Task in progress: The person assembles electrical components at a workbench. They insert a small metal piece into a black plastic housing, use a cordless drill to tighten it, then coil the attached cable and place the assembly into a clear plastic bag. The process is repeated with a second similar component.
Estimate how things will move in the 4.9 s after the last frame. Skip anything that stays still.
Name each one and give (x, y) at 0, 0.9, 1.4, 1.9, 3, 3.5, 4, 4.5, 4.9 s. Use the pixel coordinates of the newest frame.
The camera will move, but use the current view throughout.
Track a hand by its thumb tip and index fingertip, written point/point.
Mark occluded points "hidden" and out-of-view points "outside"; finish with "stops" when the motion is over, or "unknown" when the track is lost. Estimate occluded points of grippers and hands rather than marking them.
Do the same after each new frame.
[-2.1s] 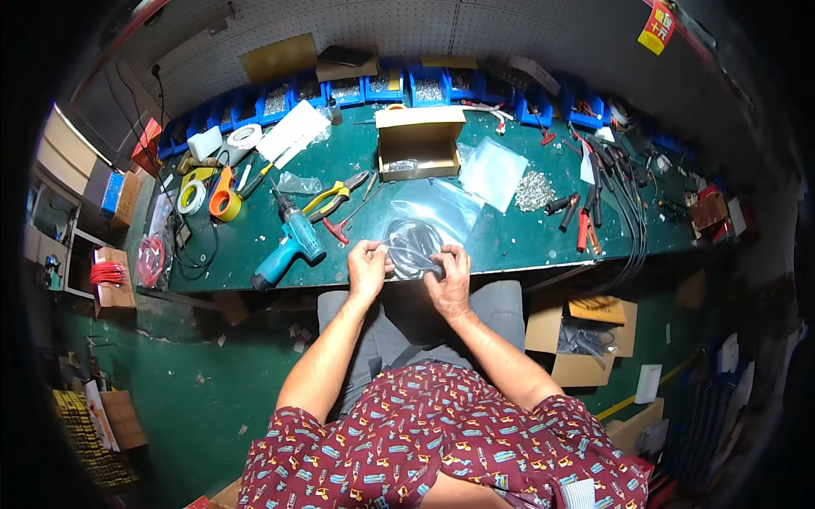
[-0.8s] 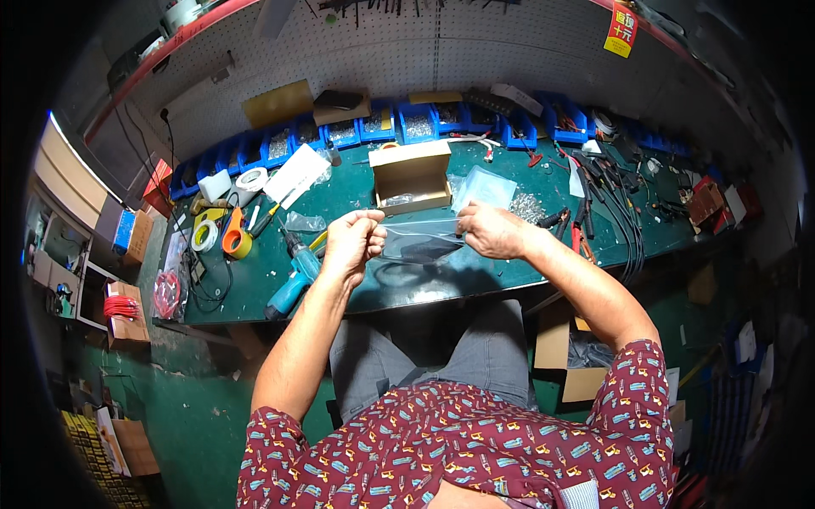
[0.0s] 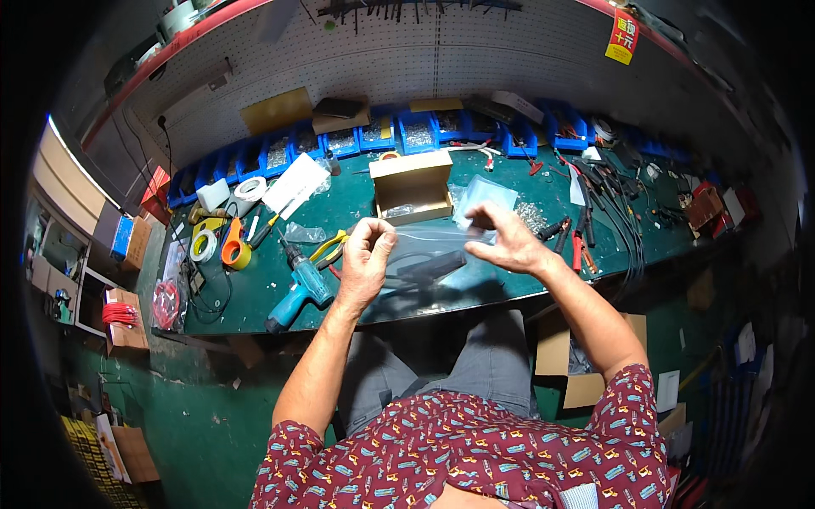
clear bag with coiled black cable: (427, 255) (419, 318) (473, 346) (567, 347) (595, 353) stops
stack of clear plastic bags: (486, 197) (486, 197) (486, 197) (486, 197) (479, 198) (451, 239) (467, 224) stops
black cable with clamp: hidden hidden hidden hidden hidden hidden (621, 239) (652, 245) (655, 252)
left hand: (395, 234)/(392, 236) (425, 290)/(425, 290) (496, 319)/(482, 317) (546, 325)/(549, 324) (435, 305)/(436, 304) (427, 276)/(426, 270) (418, 279)/(401, 258) (548, 295)/(550, 254) (618, 321)/(609, 328)
right hand: (468, 246)/(466, 217) (460, 305)/(463, 299) (554, 363)/(556, 360) (621, 346)/(621, 344) (470, 222)/(469, 220) (515, 241)/(517, 233) (604, 229)/(607, 230) (665, 195)/(655, 190) (698, 141)/(679, 130)

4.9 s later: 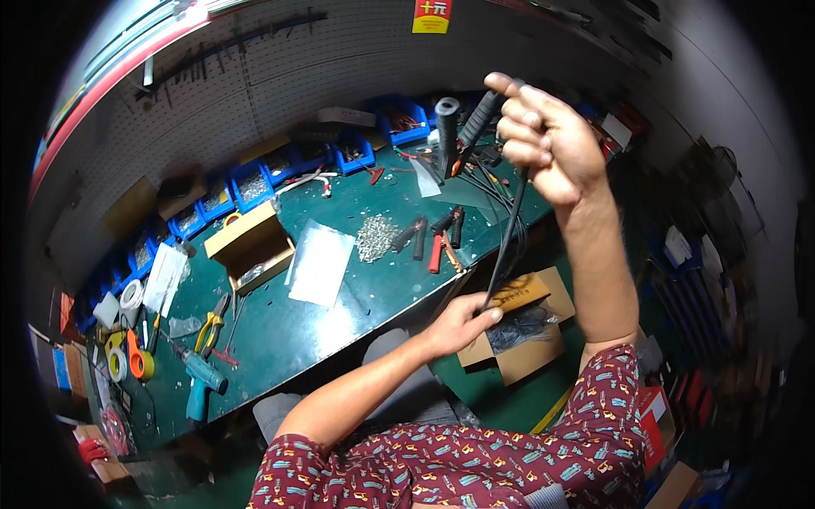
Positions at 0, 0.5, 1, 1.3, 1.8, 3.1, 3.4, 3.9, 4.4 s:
black cable with clamp: (509, 235) (382, 298) (408, 326) (395, 330) (409, 309) (389, 312) (369, 310) (380, 316) (394, 324)
small clear plastic pouch: (251, 274) (251, 274) (251, 274) (251, 274) (251, 274) (296, 316) (296, 306) (294, 304) (315, 315)
black plastic connector housing: hidden hidden hidden hidden hidden hidden (301, 326) (277, 339) (269, 366)
black connector plug with metal tip: hidden hidden hidden hidden hidden hidden (276, 315) (273, 290) (273, 290)
left hand: (500, 314)/(494, 322) (300, 409)/(301, 410) (310, 394)/(302, 396) (288, 399)/(283, 396) (249, 286)/(249, 277) (282, 323)/(298, 310) (289, 320)/(301, 311) (284, 345)/(279, 330) (272, 377)/(268, 365)
right hand: (526, 88)/(495, 84) (474, 120)/(466, 116) (317, 342)/(307, 319) (311, 389)/(313, 395) (321, 329)/(318, 338) (293, 310)/(295, 300) (289, 304)/(291, 292) (301, 317)/(300, 317) (308, 349)/(303, 345)

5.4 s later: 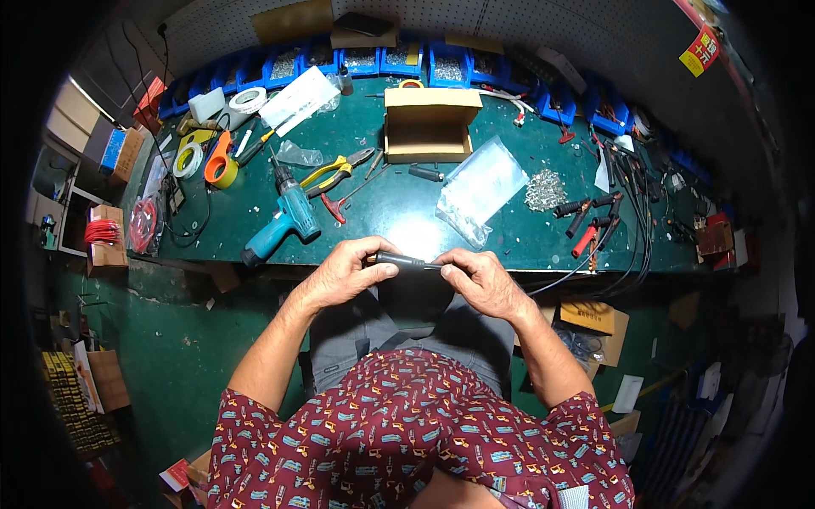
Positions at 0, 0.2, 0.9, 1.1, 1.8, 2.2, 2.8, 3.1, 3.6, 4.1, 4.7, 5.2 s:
black plastic connector housing: (400, 261) (413, 268) (432, 259) (435, 263) hidden hidden hidden hidden hidden hidden hidden hidden
small brass connector piece: (371, 258) (385, 264) (410, 256) (412, 259) (395, 256) (401, 254) (404, 250) (413, 251) (419, 252) (421, 255) stops
left hand: (396, 271)/(399, 258) (407, 279)/(411, 268) (418, 263)/(420, 251) (418, 255)/(417, 251) (393, 249)/(390, 243) (401, 260)/(402, 244) (391, 246)/(398, 241) (396, 249)/(404, 245) (403, 250)/(411, 247) (405, 250)/(413, 250) (406, 253)/(409, 252) (405, 253)/(406, 251)
right hand: (446, 269)/(438, 265) (438, 275)/(430, 266) (446, 266)/(449, 270) (449, 270)/(452, 270) (434, 259)/(430, 254) (432, 263)/(425, 253) (433, 260)/(426, 252) (430, 258)/(425, 251) (431, 255)/(428, 249) (433, 257)/(433, 251) (434, 259)/(433, 254) (432, 261)/(432, 259)

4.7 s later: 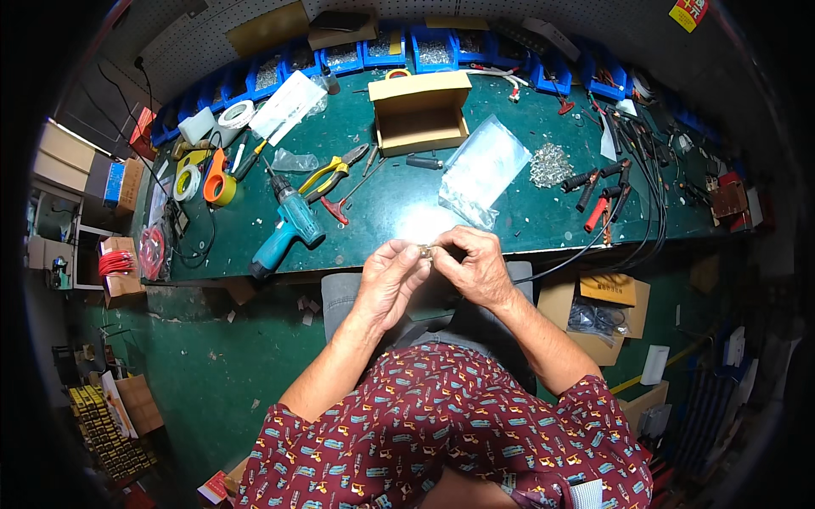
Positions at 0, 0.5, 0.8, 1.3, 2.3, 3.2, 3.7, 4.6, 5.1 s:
black cable with clamp: (551, 270) (551, 270) (551, 270) (553, 270) (564, 267) (571, 259) stops
small brass connector piece: (425, 251) (424, 254) (424, 255) (426, 258) (473, 228) (502, 210) (504, 212) (499, 221) (490, 202)
teal cordless drill: (295, 221) (295, 221) (295, 221) (295, 221) (295, 221) (334, 300) (392, 317) (397, 321) (374, 288)
left hand: (410, 248)/(413, 246) (408, 248)/(410, 246) (409, 249)/(411, 246) (413, 255)/(412, 250) (339, 243)/(321, 203) (359, 303)/(343, 288) (426, 326)/(415, 320) (409, 326)/(404, 303) (407, 310)/(407, 288)
right hand: (439, 252)/(438, 246) (437, 254)/(437, 251) (437, 255)/(437, 252) (441, 261)/(430, 249) (476, 209)/(463, 238) (509, 187)/(492, 213) (510, 188)/(493, 217) (501, 196)/(491, 231) (502, 191)/(471, 203)

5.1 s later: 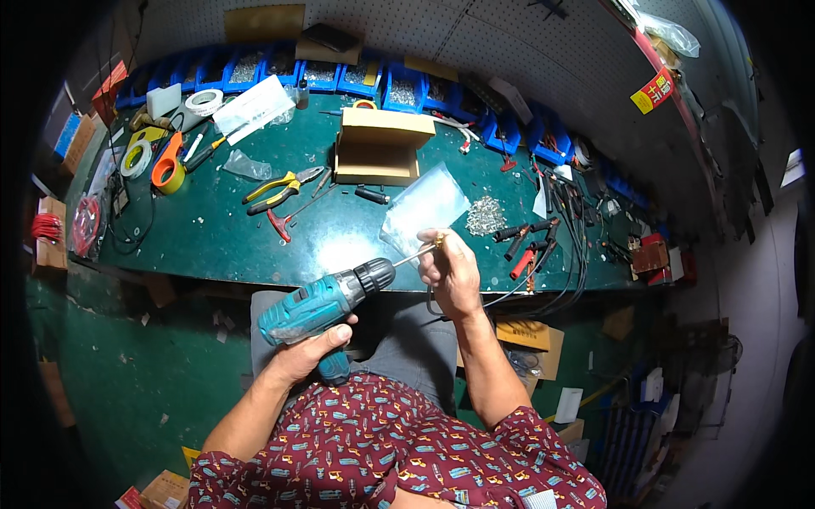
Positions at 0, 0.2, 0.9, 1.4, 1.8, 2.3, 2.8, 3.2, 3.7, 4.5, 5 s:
black plastic connector housing: hidden hidden hidden hidden (465, 303) (466, 306) (444, 316) (439, 310) (439, 315) (444, 315) (420, 316)
small brass connector piece: (438, 241) (431, 244) (427, 254) (403, 255) (384, 256) (341, 284) (361, 282) (381, 298) (390, 305) (396, 306) (405, 313)
teal cordless drill: (318, 308) (318, 307) (309, 306) (259, 290) (250, 241) stops
left hand: (350, 333)/(349, 312) (349, 333)/(348, 312) (341, 334)/(339, 309) (280, 304)/(293, 304) (237, 256)/(235, 218) (348, 290)/(347, 278) (366, 278)/(362, 277) (378, 305)/(384, 290) (387, 316)/(389, 302) (395, 318)/(394, 308) (401, 312)/(400, 312)
right hand: (453, 232)/(420, 240) (441, 234)/(417, 243) (433, 237)/(424, 255) (484, 220)/(466, 223) (382, 258)/(388, 252) (397, 295)/(398, 287) (440, 320)/(440, 303) (421, 319)/(430, 298) (425, 328)/(432, 305) (425, 327)/(444, 303) (409, 333)/(412, 302)

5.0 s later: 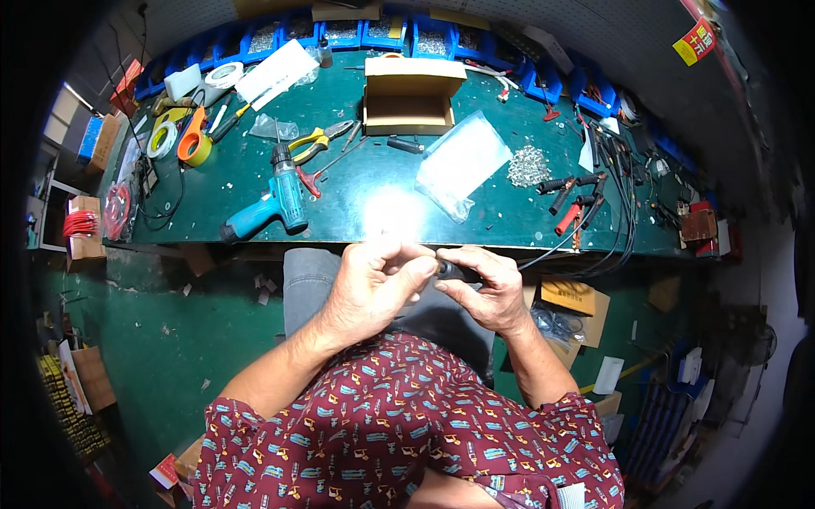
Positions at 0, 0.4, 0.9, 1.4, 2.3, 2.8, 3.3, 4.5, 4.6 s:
black cable with clamp: (537, 260) (534, 261) (527, 272) (517, 282) (499, 317) (497, 320) (527, 299) (496, 230) (484, 233)
black plastic connector housing: (452, 270) (446, 266) (440, 258) (434, 258) (427, 263) (422, 267) (416, 271) hidden hidden
small brass connector piece: (433, 266) (431, 263) (428, 249) (427, 252) (427, 255) (418, 253) (409, 251) hidden hidden
left hand: (428, 265)/(428, 265) (426, 253)/(427, 255) (421, 232)/(420, 248) (422, 235)/(419, 248) (435, 270)/(430, 263) (430, 265)/(426, 259) (422, 263)/(426, 268) (391, 231)/(388, 187) (388, 221)/(381, 181)
right hand: (440, 288)/(443, 254) (432, 282)/(436, 247) (430, 267)/(440, 240) (422, 260)/(431, 246) (417, 254)/(420, 256) (414, 254)/(419, 253) (460, 253)/(462, 242) (497, 168)/(489, 141) (493, 169)/(481, 146)

